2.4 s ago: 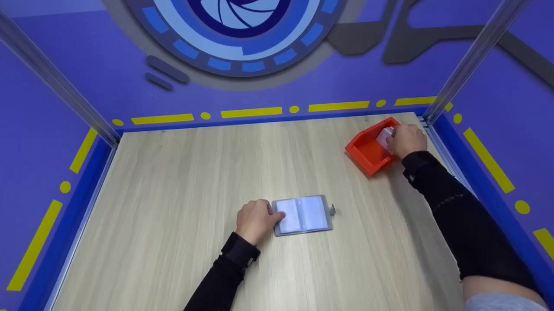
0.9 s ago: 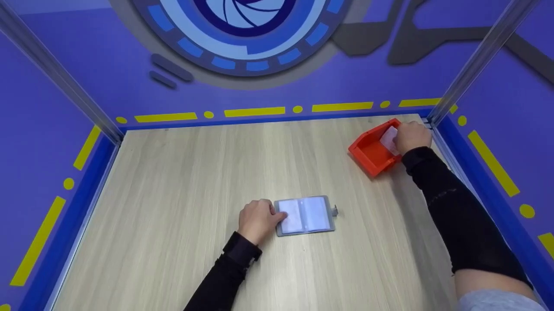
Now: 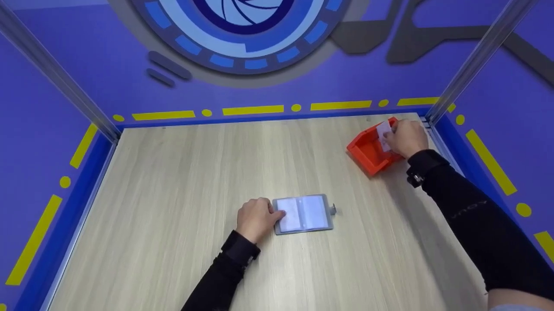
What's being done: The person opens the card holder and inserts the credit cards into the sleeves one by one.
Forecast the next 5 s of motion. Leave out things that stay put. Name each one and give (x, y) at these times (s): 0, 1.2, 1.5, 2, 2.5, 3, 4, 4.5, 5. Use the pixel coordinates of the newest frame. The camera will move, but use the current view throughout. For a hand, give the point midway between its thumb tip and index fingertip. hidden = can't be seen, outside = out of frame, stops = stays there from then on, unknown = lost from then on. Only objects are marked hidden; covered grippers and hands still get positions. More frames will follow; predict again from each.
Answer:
pale pink credit card: (385, 136) (319, 185) (313, 199) (309, 204) (305, 207) (301, 210) (295, 213) (291, 213) (289, 214)
right hand: (391, 140) (324, 188) (322, 201) (318, 206) (315, 208) (309, 212) (309, 212) (308, 214) (304, 217)

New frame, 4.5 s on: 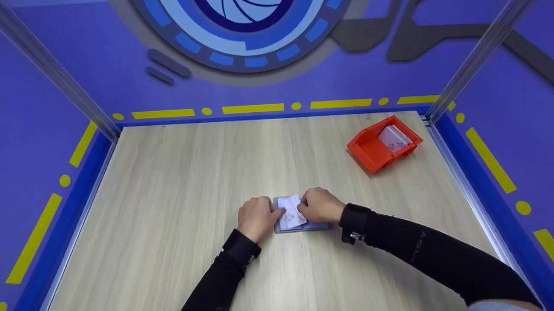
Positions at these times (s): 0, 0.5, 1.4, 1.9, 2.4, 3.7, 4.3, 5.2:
right hand: (308, 212) (304, 215) (301, 217) (309, 205) (321, 202) (318, 206) (321, 203) (302, 199)

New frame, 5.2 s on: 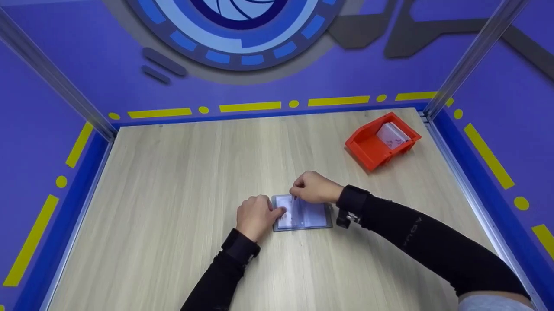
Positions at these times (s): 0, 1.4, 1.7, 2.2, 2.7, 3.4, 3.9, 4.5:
right hand: (300, 198) (288, 203) (284, 200) (288, 194) (317, 168) (374, 140) (390, 140) (394, 138)

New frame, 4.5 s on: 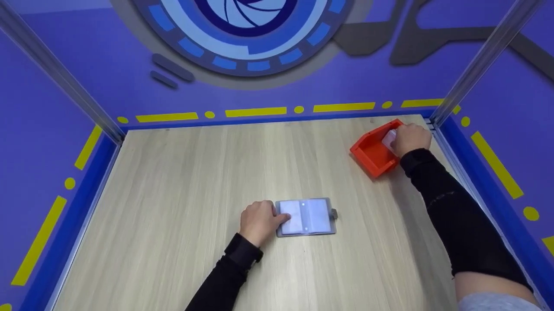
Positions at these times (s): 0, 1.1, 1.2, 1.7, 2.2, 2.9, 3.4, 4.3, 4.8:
pale pink credit card: (390, 140) (391, 141) (391, 141) (384, 134) (343, 152) (315, 202) (310, 210) stops
right hand: (399, 145) (404, 143) (401, 142) (389, 143) (350, 158) (324, 205) (321, 212) (317, 214) (318, 216)

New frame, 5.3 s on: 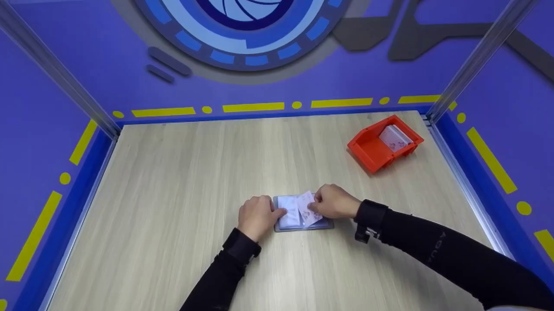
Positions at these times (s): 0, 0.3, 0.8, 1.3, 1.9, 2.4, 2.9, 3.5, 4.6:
pale pink credit card: (308, 209) (306, 208) (306, 209) (306, 209) (299, 210) (297, 210) (292, 211) stops
right hand: (318, 212) (315, 212) (316, 212) (315, 212) (313, 214) (311, 215) (307, 215) (306, 216) (320, 201)

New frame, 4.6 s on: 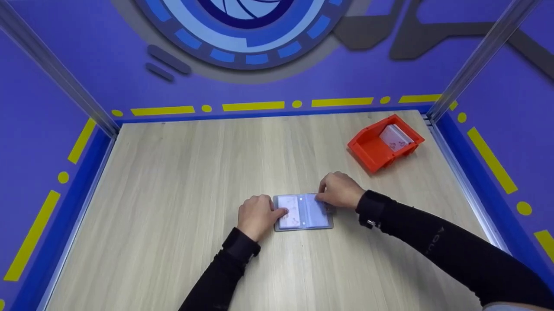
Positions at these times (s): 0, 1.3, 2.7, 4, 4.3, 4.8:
right hand: (320, 201) (320, 202) (315, 201) (300, 197) (295, 199) (293, 201)

